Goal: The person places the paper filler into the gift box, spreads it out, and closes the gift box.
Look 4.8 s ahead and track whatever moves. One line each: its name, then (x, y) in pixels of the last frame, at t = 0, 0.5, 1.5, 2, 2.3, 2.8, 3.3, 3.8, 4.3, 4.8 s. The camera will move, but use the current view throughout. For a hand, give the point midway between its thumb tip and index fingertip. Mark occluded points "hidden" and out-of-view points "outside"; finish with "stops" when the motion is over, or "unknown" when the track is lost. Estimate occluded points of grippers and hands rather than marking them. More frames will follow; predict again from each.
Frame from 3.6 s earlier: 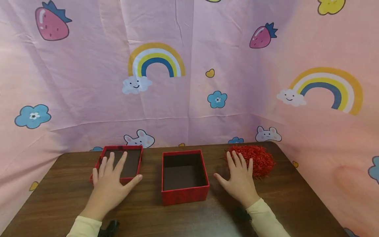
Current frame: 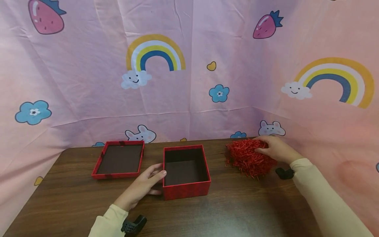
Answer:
bunch of red shredded paper: (250, 152) (253, 147) (254, 137) (257, 130) (257, 126) (252, 119) (231, 124) (200, 143) (187, 159) (184, 168)
right hand: (247, 145) (248, 140) (251, 129) (254, 123) (254, 118) (251, 111) (230, 116) (198, 135) (180, 149) (174, 159)

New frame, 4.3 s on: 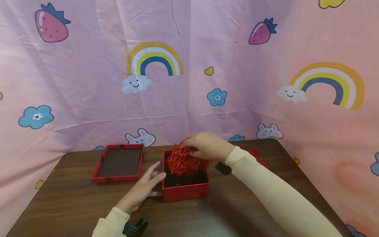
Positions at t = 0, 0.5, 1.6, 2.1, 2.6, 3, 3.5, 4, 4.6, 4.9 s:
bunch of red shredded paper: (186, 161) (183, 170) (178, 175) (175, 174) (183, 174) stops
bunch of red shredded paper: (255, 155) (255, 155) (255, 155) (255, 155) (255, 155) (255, 155) (255, 155) (255, 155) (242, 163) (241, 162)
right hand: (179, 151) (173, 161) (174, 174) (168, 177) (195, 148) (197, 159) (196, 162) (214, 156) (239, 159) (240, 162)

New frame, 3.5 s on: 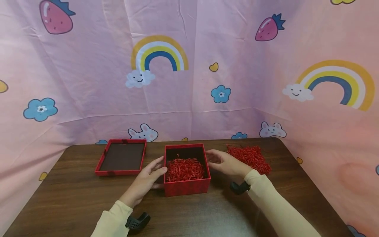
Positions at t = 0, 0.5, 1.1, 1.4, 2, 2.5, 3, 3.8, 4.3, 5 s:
bunch of red shredded paper: (250, 159) (250, 159) (247, 161) (246, 160) (242, 158) (246, 148) (247, 139) (245, 127) (242, 120) (207, 131)
right hand: (199, 159) (217, 154) (241, 157) (242, 160) (243, 154) (244, 144) (246, 135) (244, 124) (242, 115) (209, 123)

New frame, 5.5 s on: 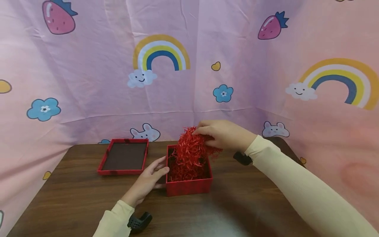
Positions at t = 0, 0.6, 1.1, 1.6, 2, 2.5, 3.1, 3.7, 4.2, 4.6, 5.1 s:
bunch of red shredded paper: (194, 147) (184, 165) (183, 167) (181, 166) (181, 167) (182, 168) (182, 169) (180, 167) (187, 167) stops
right hand: (192, 140) (178, 159) (179, 165) (175, 174) (178, 175) (177, 167) (174, 169) (177, 173) (196, 148) (202, 153) (201, 155)

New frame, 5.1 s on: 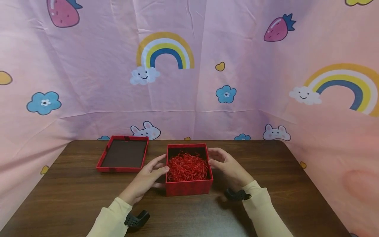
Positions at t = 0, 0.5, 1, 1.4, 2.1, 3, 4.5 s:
red gift box lid: (124, 154) (124, 154) (124, 154) (124, 154) (124, 154) (128, 145) (192, 127)
left hand: (161, 160) (162, 159) (146, 150) (112, 139) (99, 157) (102, 152) (161, 137)
right hand: (202, 155) (200, 156) (200, 156) (200, 156) (200, 156) (200, 156) (208, 133)

